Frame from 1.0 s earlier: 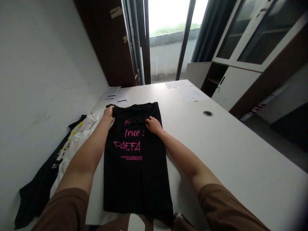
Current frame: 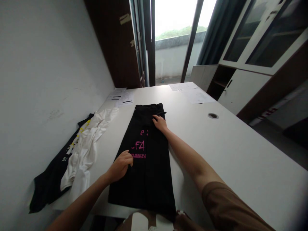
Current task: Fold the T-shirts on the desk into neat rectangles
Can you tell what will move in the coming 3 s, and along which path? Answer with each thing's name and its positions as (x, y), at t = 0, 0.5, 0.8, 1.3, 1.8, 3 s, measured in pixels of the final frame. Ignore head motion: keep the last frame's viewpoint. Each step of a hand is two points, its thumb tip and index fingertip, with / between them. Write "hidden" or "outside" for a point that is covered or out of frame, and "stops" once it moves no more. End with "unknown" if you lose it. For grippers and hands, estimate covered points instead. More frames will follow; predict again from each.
left hand: (129, 163)/(131, 169) (161, 171)/(167, 168) (157, 164)/(161, 152) (155, 162)/(158, 149) (149, 151)/(149, 144) (159, 160)/(163, 148)
right hand: (154, 119)/(153, 115) (156, 116)/(156, 111) (155, 115)/(154, 112) (162, 107)/(161, 103) (162, 108)/(161, 106) (153, 114)/(152, 111)

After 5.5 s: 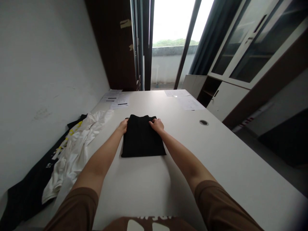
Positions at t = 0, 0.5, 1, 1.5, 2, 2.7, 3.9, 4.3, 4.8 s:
black T-shirt with pink lettering: (143, 136) (142, 136) (143, 136) (142, 135) (143, 137) (143, 137) (196, 124) (199, 125) (202, 124)
right hand: (150, 122)/(152, 123) (151, 119)/(151, 121) (152, 119)/(152, 121) (151, 121)/(152, 116) (144, 127)/(143, 122) (156, 137)/(155, 132) (208, 127)/(209, 125) (186, 133)/(185, 128) (186, 132)/(185, 129)

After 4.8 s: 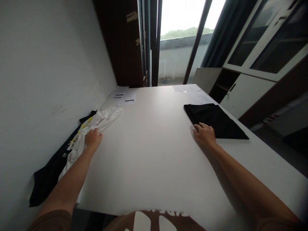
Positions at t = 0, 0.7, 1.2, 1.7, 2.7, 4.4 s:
plain white T-shirt: (89, 142) (99, 139) (119, 142) (133, 147) (153, 155) (147, 144)
left hand: (100, 133)/(98, 130) (116, 123)/(115, 124) (143, 138)/(146, 135) (113, 138)/(112, 141) (159, 126)/(161, 122) (122, 124)/(123, 121)
right hand: (195, 129)/(195, 125) (168, 128)/(167, 127) (146, 126)/(146, 119) (160, 119)/(159, 118) (164, 115)/(160, 118) (174, 116)/(173, 118)

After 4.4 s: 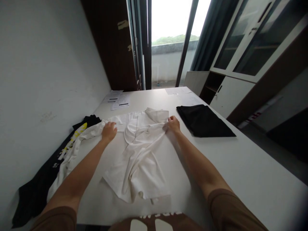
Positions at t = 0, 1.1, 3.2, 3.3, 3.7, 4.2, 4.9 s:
plain white T-shirt: (141, 148) (141, 155) (138, 131) (139, 132) (139, 132) (139, 134) (150, 150)
left hand: (116, 128)/(117, 126) (137, 141)/(137, 141) (109, 134)/(107, 131) (113, 135)/(112, 130) (133, 143)/(132, 143) (134, 143)/(131, 139) (141, 146)/(141, 149)
right hand: (167, 118)/(166, 120) (142, 137)/(143, 134) unknown

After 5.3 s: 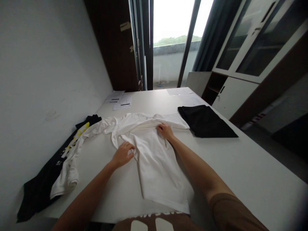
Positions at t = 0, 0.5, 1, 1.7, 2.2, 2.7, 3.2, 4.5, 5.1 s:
plain white T-shirt: (150, 149) (151, 149) (141, 155) (144, 155) (144, 147) (142, 144) (142, 139) (138, 143) (136, 152)
left hand: (131, 152)/(134, 150) (127, 158)/(136, 156) (82, 170)/(83, 171) (130, 132)/(131, 130) (129, 123)/(127, 120) (121, 118)/(116, 116) (131, 149)/(135, 146) (95, 167)/(98, 166) (99, 154)/(101, 156)
right hand: (158, 127)/(158, 129) (159, 127)/(157, 129) (158, 127)/(158, 128) (155, 125)/(156, 124) (152, 120)/(152, 117) (166, 117)/(168, 117) (162, 123)/(162, 123) (164, 173)/(165, 176) (164, 142)/(164, 145)

